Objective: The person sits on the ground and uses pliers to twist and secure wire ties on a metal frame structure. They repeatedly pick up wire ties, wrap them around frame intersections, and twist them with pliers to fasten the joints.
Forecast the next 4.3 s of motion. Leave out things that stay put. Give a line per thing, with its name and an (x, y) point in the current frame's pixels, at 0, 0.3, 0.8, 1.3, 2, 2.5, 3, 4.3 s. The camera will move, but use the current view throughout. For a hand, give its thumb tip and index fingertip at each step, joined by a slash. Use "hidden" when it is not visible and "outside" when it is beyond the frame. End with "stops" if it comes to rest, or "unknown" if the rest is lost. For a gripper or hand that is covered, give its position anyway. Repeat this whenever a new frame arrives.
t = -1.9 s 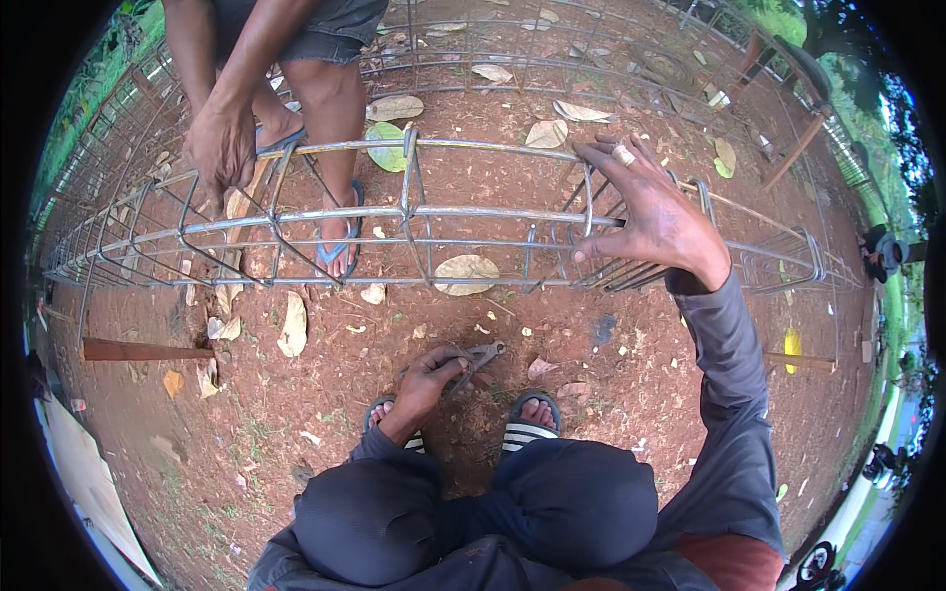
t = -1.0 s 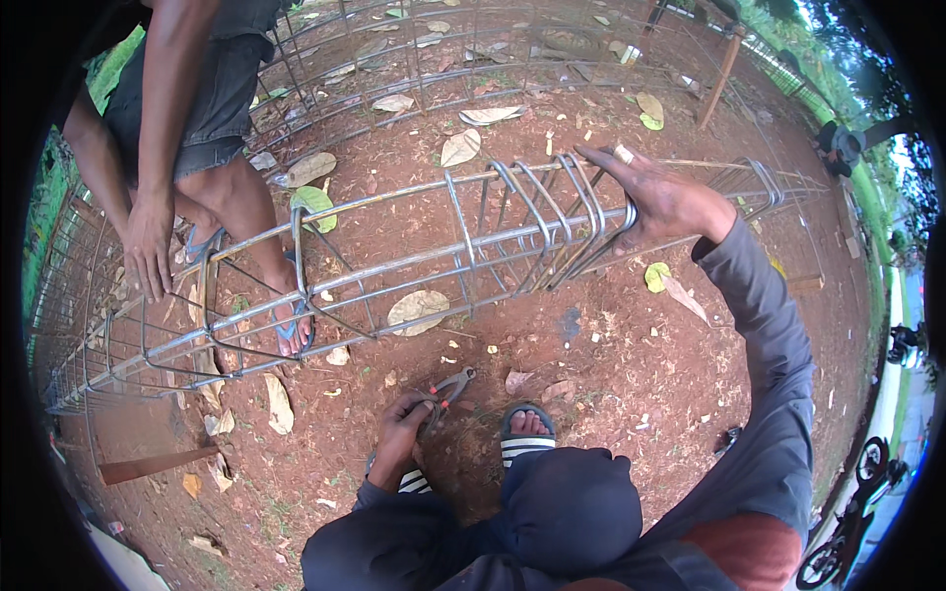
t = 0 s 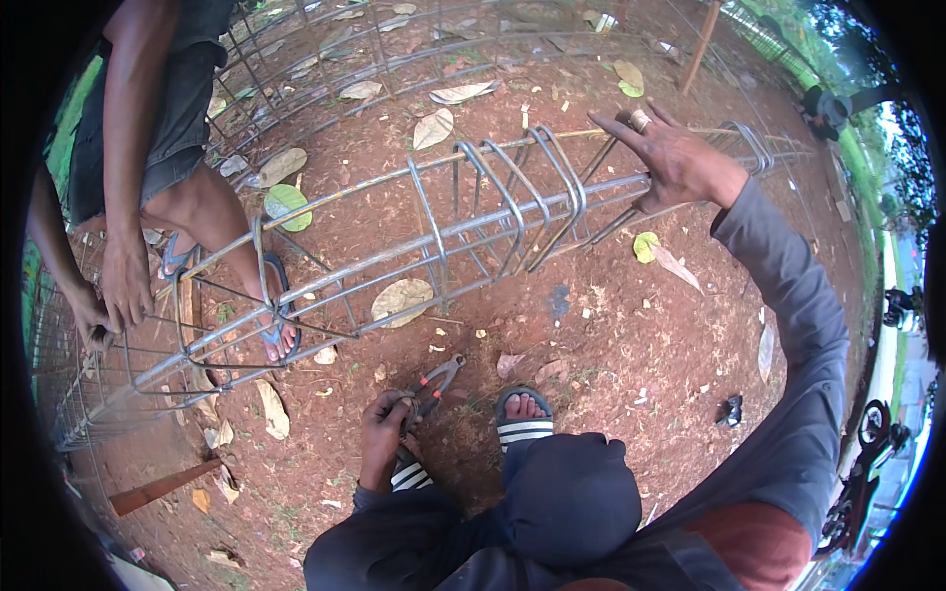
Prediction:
bunch of square steel stirrups: (556, 192) (556, 192) (601, 190) (576, 200) (561, 185) (641, 148) (712, 165) (712, 165)
left hand: (407, 402)/(411, 398) (405, 400)/(410, 395) (404, 403)/(409, 400) (403, 406)/(408, 403) (396, 402)/(397, 408) (419, 396)/(420, 394) (432, 411)/(436, 411) (485, 412)/(489, 387)
right hand: (646, 208)/(595, 113) (677, 210)/(629, 110) (620, 223)/(584, 108) (568, 232)/(512, 119) (515, 276)/(505, 245) (595, 187)/(582, 164) (560, 312)/(551, 288) (567, 278)/(508, 124)

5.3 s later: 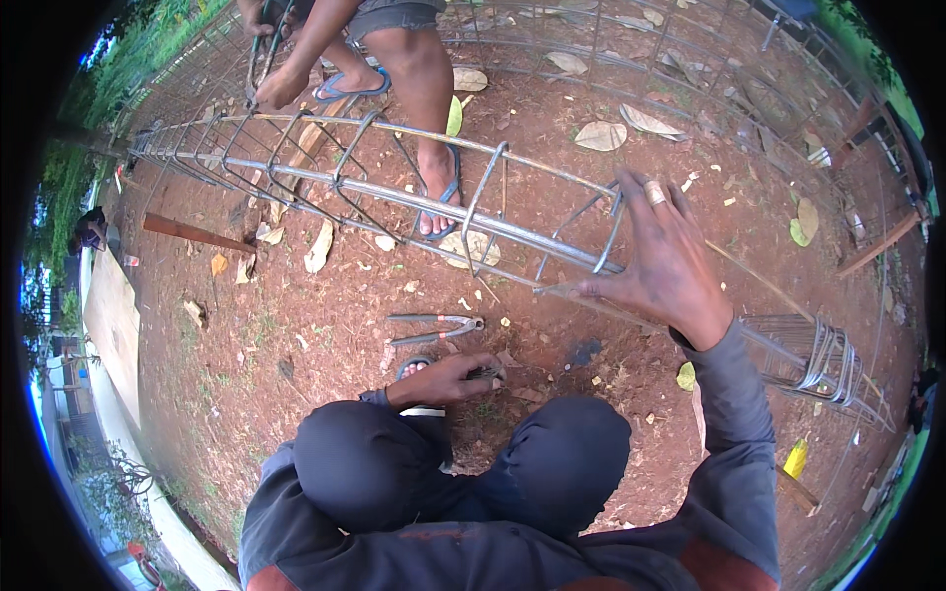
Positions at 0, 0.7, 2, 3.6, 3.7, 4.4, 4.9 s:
coil of tie wire: (485, 375) (604, 252) (436, 284) (483, 338) (486, 340) (451, 342) (453, 306)
square steel stirrup: (588, 236) (625, 253) (635, 267) stops
left hand: (495, 382)/(498, 372) (615, 255)/(616, 245) (444, 298)/(466, 266) (492, 345)/(513, 313) (498, 347)/(512, 312) (471, 343)/(489, 330) (482, 307)/(496, 294)
right hand: (582, 289)/(627, 173) (619, 313)/(649, 180) (638, 302)/(667, 283) (532, 298)/(537, 292) (529, 296)/(535, 289) (515, 289)/(526, 281) (542, 239)/(556, 220)

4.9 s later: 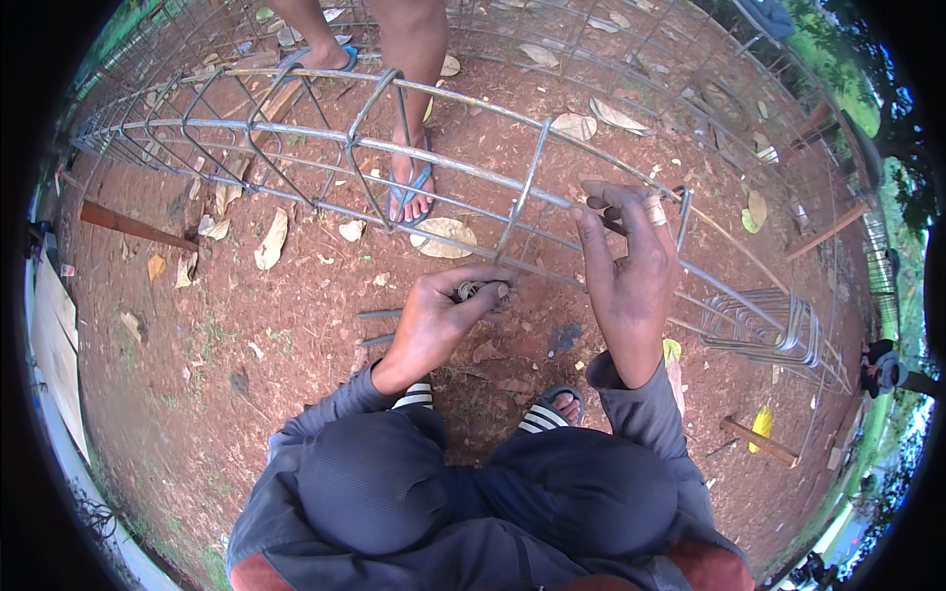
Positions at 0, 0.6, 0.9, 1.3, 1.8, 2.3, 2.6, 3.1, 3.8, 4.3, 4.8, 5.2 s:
coil of tie wire: (473, 291) (477, 265) (474, 262) (475, 302) (504, 200) (453, 120) (437, 131) (446, 125) (478, 172) (469, 216) (456, 202) (472, 258)
left hand: (498, 292)/(509, 279) (505, 262)/(514, 245) (505, 259)/(514, 240) (497, 306)/(513, 278) (530, 209)/(559, 185) (470, 124)/(460, 96) (418, 156)/(404, 144) (436, 151)/(440, 87) (492, 183)/(493, 160) (479, 226)/(478, 163) (481, 191)/(494, 171) (484, 264)/(500, 228)
right hand: (583, 218)/(596, 200) (566, 199)/(566, 180) (549, 194)/(549, 173) (548, 207)/(553, 197) (522, 219)/(548, 196) (518, 216)/(539, 196) (522, 208)/(546, 193) (528, 214)/(552, 203) (534, 219)/(554, 210) (529, 216)/(550, 206) (535, 220)/(549, 210) (542, 228)/(543, 214)

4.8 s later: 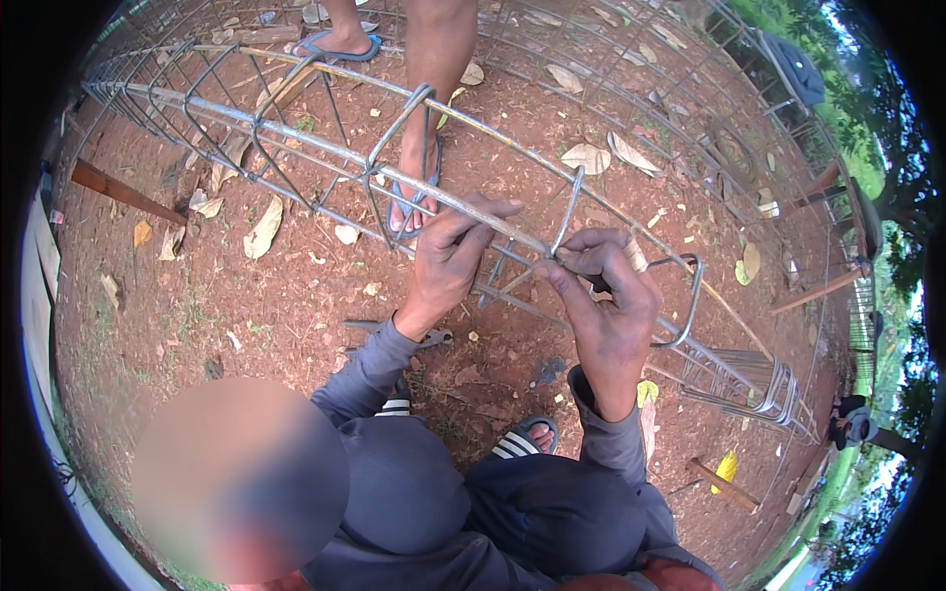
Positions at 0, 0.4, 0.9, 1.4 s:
coil of tie wire: (470, 236) (480, 300) (570, 234) (627, 120)
left hand: (495, 226)/(513, 207) (491, 307)/(513, 273) (560, 231)/(567, 215) (619, 178)/(625, 188)
right hand: (550, 272)/(568, 266) (556, 280)/(561, 268) (550, 275)/(538, 252) (585, 232)/(580, 215)

